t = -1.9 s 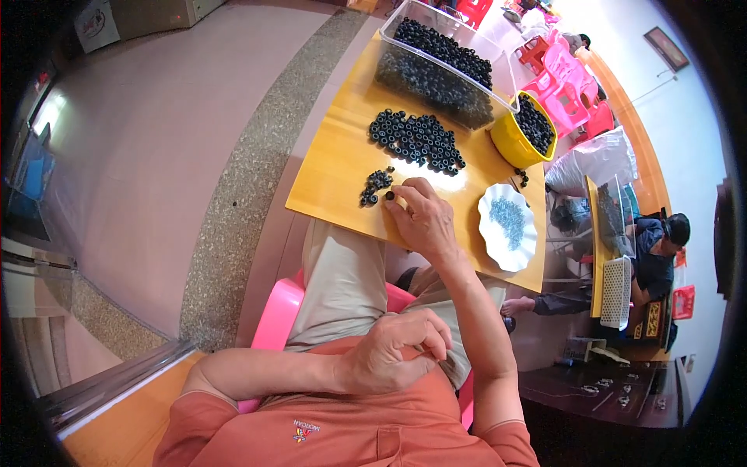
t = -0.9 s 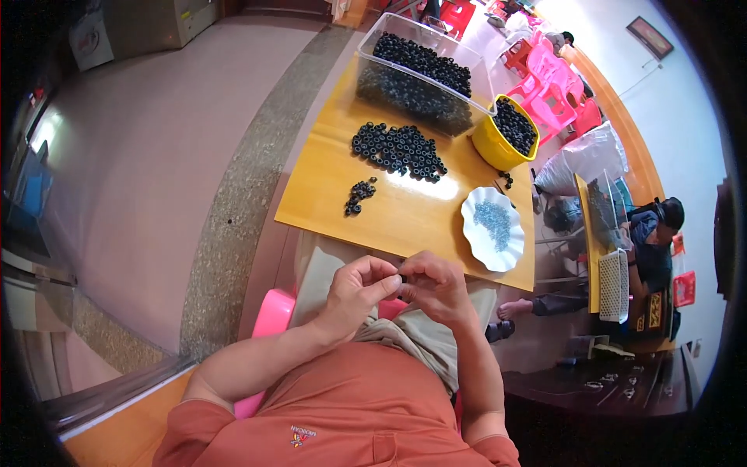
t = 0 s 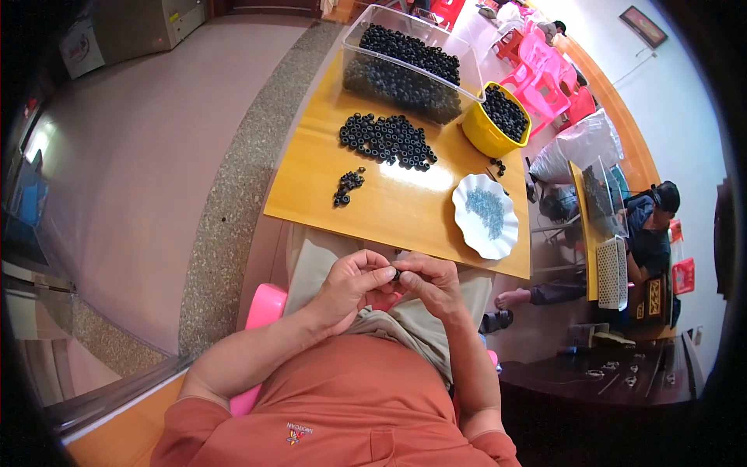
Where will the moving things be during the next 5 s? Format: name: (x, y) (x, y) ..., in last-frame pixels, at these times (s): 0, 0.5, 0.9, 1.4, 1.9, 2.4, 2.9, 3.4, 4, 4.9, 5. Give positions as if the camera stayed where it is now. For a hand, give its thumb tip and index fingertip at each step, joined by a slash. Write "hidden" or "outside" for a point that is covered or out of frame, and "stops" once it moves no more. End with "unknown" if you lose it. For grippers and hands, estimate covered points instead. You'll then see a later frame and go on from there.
black plastic ring: (396, 274) (395, 269) (395, 271) (395, 274) (400, 280) hidden hidden hidden (401, 288) stops
left hand: (388, 269)/(389, 267) (386, 266)/(387, 261) (385, 267)/(385, 261) (387, 270)/(386, 261) (392, 277)/(393, 269) (391, 275)/(392, 269) (392, 276)/(392, 269) (393, 276)/(392, 270) (396, 285)/(394, 277) stops
right hand: (401, 277)/(395, 268) (391, 280)/(393, 262) (392, 280)/(398, 263) (393, 281)/(391, 263) (405, 282)/(399, 274) (391, 292)/(396, 274) (399, 286)/(397, 272) (399, 288)/(401, 274) (423, 278)/(425, 269) (484, 223)/(484, 219) (484, 224)/(483, 220)

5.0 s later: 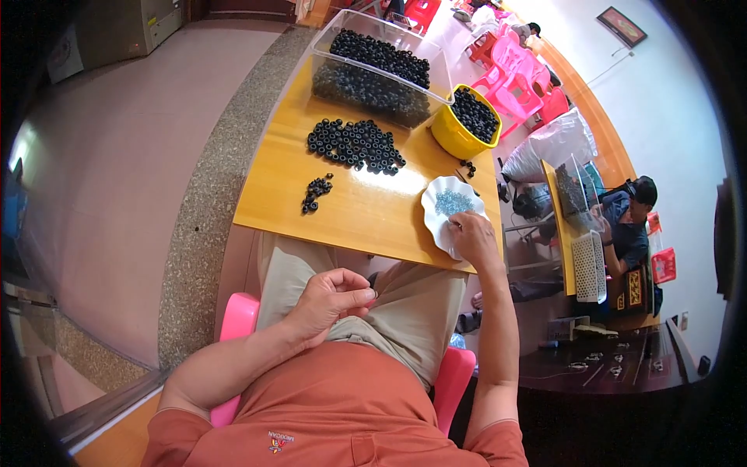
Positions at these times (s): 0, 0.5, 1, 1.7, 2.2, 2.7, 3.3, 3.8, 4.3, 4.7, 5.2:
right hand: (455, 225)/(454, 221) (457, 229)/(451, 225) (456, 227)/(452, 223) (450, 227)/(452, 226) (451, 225)/(451, 224) (452, 226)/(450, 223) (459, 219)/(457, 216) (460, 218)/(460, 216) (399, 279)/(397, 273) (386, 289)/(384, 283) (384, 292)/(382, 289)

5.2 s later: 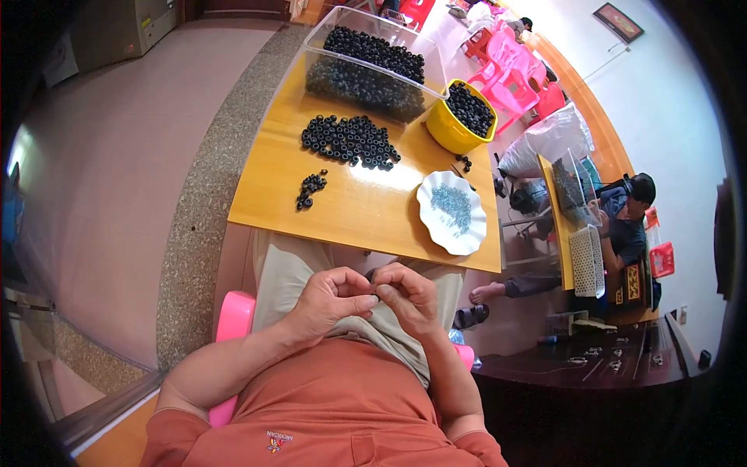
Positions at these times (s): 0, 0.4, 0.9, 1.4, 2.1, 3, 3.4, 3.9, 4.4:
black plastic ring: (377, 297) (376, 300) (375, 292) (374, 285) hidden (367, 279) stops
small black plastic cap: (323, 172) (323, 172) (323, 172) (323, 172) (322, 175) (380, 199) (384, 213) (378, 217) (383, 223)
left hand: (371, 298)/(370, 288) (373, 302)/(371, 291) (367, 293)/(366, 287) (365, 285)/(368, 279) (368, 280)/(370, 276) (361, 279)/(360, 273) stops
right hand: (380, 288)/(378, 284) (380, 297)/(378, 292) (377, 300)/(377, 289) (380, 232)/(378, 222) (336, 176)/(332, 170) (380, 205)/(379, 195) (385, 217)/(386, 209) (383, 224)/(381, 215) (388, 228)/(386, 223)

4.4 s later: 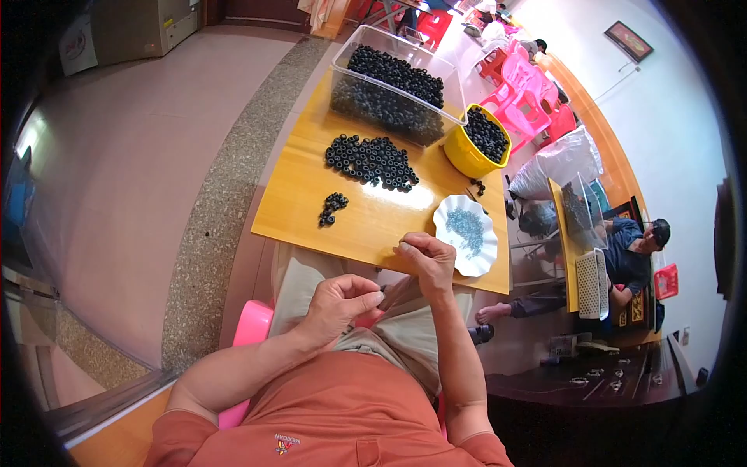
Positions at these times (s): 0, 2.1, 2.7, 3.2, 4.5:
black plastic ring: (383, 295) (387, 299) (387, 300) (386, 296) (420, 285)
small black plastic cap: (402, 243) (390, 296) (388, 297) (387, 295) (423, 283)
right hand: (405, 248)/(403, 243) (391, 303)/(391, 294) (389, 306)/(390, 295) (381, 310)/(388, 290) (412, 288)/(431, 274)

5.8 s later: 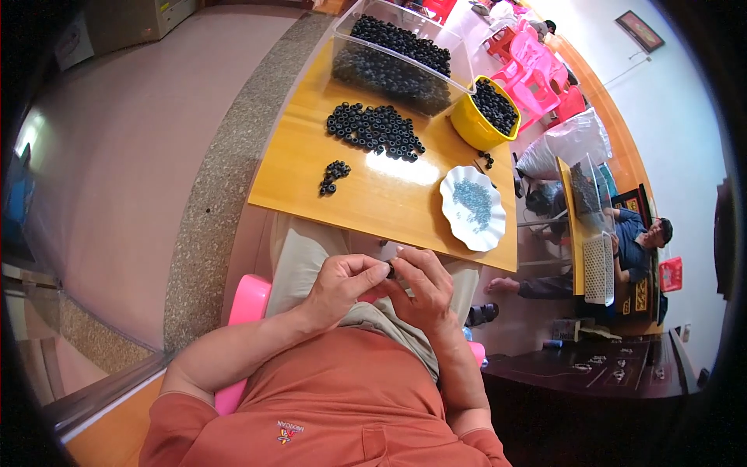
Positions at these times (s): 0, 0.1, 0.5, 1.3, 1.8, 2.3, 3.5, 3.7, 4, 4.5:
black plastic ring: (390, 270) (389, 270) (388, 273) (386, 269) (383, 260) (426, 200) hidden hidden hidden hidden
small black plastic cap: (391, 269) (390, 269) (389, 268) (387, 267) (385, 259) (426, 199) hidden hidden hidden hidden
right hand: (386, 276)/(398, 261) (387, 276)/(397, 262) (385, 278)/(393, 266) (382, 277)/(391, 263) (380, 270)/(388, 252) (426, 208)/(428, 195) (363, 185)/(360, 170) (359, 183)/(354, 170) (359, 181)/(359, 171) (359, 179)/(359, 167)

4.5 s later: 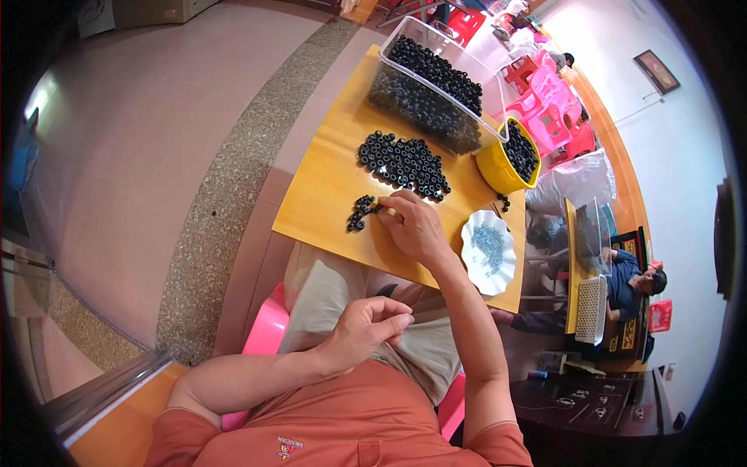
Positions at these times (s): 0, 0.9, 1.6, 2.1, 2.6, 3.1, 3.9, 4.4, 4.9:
small black plastic cap: hidden (371, 231) (397, 267) (400, 292) (403, 299) (401, 298) (391, 282) (402, 264) (395, 228)
left hand: (406, 319)/(410, 316) (406, 316)/(409, 313) (388, 285)/(389, 276) (394, 302)/(397, 294) (396, 304)/(398, 297) (394, 300)/(396, 293) (385, 287)/(388, 283) (380, 282)/(381, 275) (384, 288)/(385, 280)
right hand: (386, 214)/(387, 202) (373, 236)/(377, 227) (397, 275)/(400, 261) (401, 304)/(403, 294) (407, 312)/(407, 302) (407, 305)/(409, 301) (395, 291)/(395, 286) (407, 270)/(409, 264) (402, 234)/(403, 229)

